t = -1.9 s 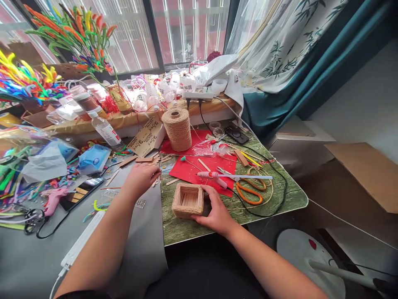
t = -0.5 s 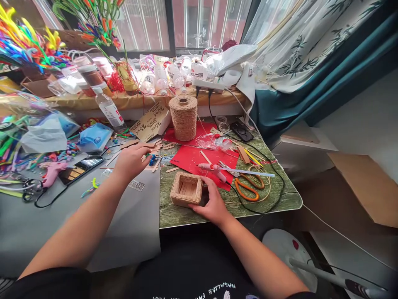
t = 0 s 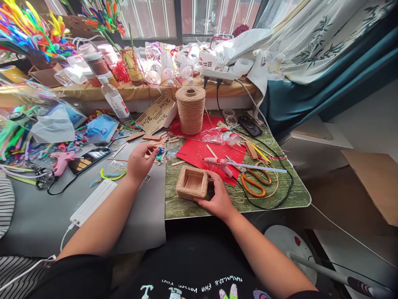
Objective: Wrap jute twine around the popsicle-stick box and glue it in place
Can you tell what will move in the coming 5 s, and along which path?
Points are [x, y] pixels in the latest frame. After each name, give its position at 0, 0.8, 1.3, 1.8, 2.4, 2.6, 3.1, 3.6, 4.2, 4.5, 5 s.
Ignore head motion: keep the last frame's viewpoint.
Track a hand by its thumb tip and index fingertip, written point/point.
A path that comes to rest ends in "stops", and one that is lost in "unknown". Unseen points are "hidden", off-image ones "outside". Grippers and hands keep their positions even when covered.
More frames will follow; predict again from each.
twine-wrapped popsicle-stick box: [192, 184] [190, 182] [191, 183] [191, 183] [187, 177] [189, 180] [188, 185] [181, 182] [187, 179] stops
left hand: [159, 150]/[157, 147] [178, 169]/[185, 160] [182, 172]/[188, 164] [182, 173]/[187, 168] [177, 187]/[179, 157] [175, 176]/[182, 160] [177, 176]/[184, 164] [172, 204]/[176, 160] [181, 195]/[179, 159] [185, 185]/[188, 159] [179, 194]/[182, 160]
right hand: [196, 199]/[207, 171] [202, 181]/[205, 163] [203, 178]/[200, 166] [202, 177]/[201, 165] [203, 168]/[189, 170] [203, 170]/[189, 172] [203, 173]/[185, 178] [200, 177]/[177, 195] [195, 194]/[201, 170] [193, 185]/[195, 164] [193, 185]/[199, 163]

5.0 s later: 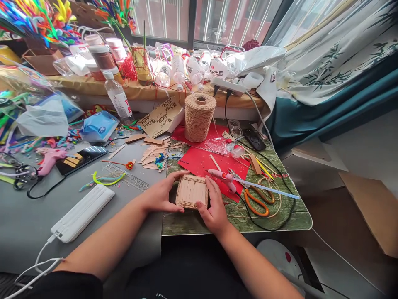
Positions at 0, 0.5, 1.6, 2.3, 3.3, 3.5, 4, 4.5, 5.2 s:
left hand: [182, 212]/[188, 173] [182, 212]/[189, 179] [183, 216]/[188, 172] [186, 214]/[189, 173] [187, 210]/[188, 174] [187, 209]/[188, 171] [186, 213]/[193, 182] [185, 214]/[189, 178] [185, 209]/[196, 179]
right hand: [198, 202]/[206, 178] [191, 211]/[206, 180] [190, 213]/[208, 182] [193, 213]/[207, 185] [196, 211]/[193, 199] [197, 211]/[193, 199] [206, 198]/[202, 188] [206, 209]/[204, 206] [283, 188]/[281, 186]

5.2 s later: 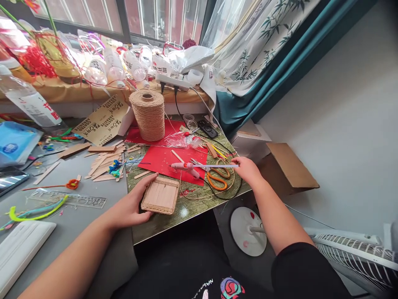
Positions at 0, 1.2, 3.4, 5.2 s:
twine-wrapped popsicle-stick box: [160, 195] [161, 194] [157, 202] [152, 204]
loose length of jute twine: [231, 178] [232, 168] hidden outside
pink glue gun with long glue stick: [188, 168] [188, 168] [188, 168] [224, 150]
left hand: [152, 209]/[156, 176] [152, 206]/[155, 177] [156, 212]/[154, 171] outside

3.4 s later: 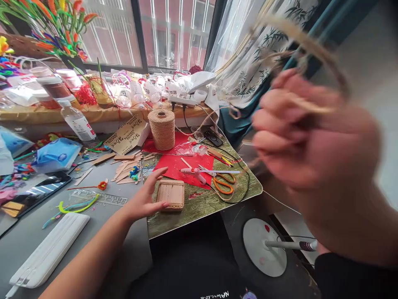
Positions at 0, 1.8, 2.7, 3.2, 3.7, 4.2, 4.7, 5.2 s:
loose length of jute twine: [297, 60] [46, 188] [161, 213] [148, 232] [133, 215] [172, 210] [184, 204] [168, 217]
pink glue gun with long glue stick: [195, 173] [228, 156] [220, 160] stops
left hand: [171, 202]/[169, 171] [55, 190]/[50, 178] [103, 187]/[118, 192] [181, 268]/[194, 262] [135, 219]/[147, 226] [177, 203]/[181, 197] [173, 207]/[182, 202] [162, 206]/[160, 194]
right hand: [248, 98]/[263, 107] [232, 162]/[230, 159] [190, 209]/[183, 212] [196, 188]/[192, 185] [232, 181]/[231, 176] [192, 197]/[184, 197] [193, 214]/[189, 189] [189, 209]/[183, 213]

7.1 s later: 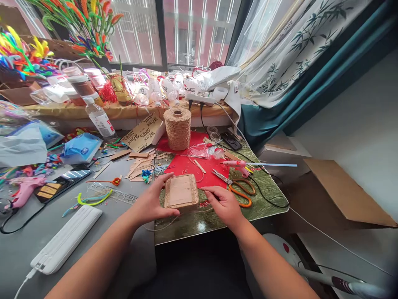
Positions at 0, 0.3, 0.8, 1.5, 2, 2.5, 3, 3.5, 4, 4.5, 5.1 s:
twine-wrapped popsicle-stick box: [182, 192] [177, 195] [169, 197] [168, 196] [168, 196] [173, 198] [176, 199] [179, 199] [179, 200] [176, 200] [174, 197]
loose length of jute twine: [160, 229] [181, 211] [150, 232] [153, 230] [156, 230] [156, 230] [161, 229] [164, 229] [164, 229] [162, 230] [156, 231]
left hand: [175, 211]/[172, 175] [174, 214]/[172, 177] [153, 185]/[157, 181] [161, 199]/[162, 197] [164, 197]/[162, 200] [169, 191]/[163, 194] [168, 187]/[167, 189] [169, 186]/[166, 192] [168, 187]/[166, 193] [167, 190]/[164, 195] [166, 187]/[163, 192]
right hand: [206, 194]/[200, 191] [199, 199]/[194, 197] [178, 199]/[174, 198] [175, 205]/[172, 203] [176, 197]/[174, 199] [182, 185]/[180, 186] [176, 187]/[176, 189] [175, 188]/[177, 190] [175, 188]/[177, 191] [175, 188]/[176, 191] [174, 190]/[170, 189]

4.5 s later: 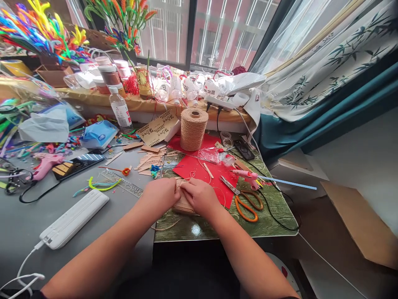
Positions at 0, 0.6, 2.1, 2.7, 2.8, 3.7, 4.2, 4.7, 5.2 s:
twine-wrapped popsicle-stick box: [185, 202] [184, 199] [182, 198] [182, 200] [182, 200] [182, 198] [180, 198] [179, 199] [176, 199]
loose length of jute twine: [165, 228] [159, 228] [152, 226] [150, 227] [150, 226] [151, 224] [150, 225] [148, 226] [146, 225]
left hand: [174, 189]/[171, 193] [174, 185]/[170, 190] [176, 188]/[179, 181] [172, 192]/[175, 186] [171, 193]/[175, 186] [170, 190]/[176, 190] [170, 191]/[176, 190] [171, 191]/[175, 192] [170, 194]/[173, 192]
right hand: [183, 189]/[183, 192] [182, 191]/[178, 189] [184, 195]/[176, 190] [185, 200]/[174, 193] [185, 199]/[175, 194] [186, 198]/[176, 188] [190, 196]/[176, 188] [183, 202]/[175, 196] [177, 194]/[176, 196]

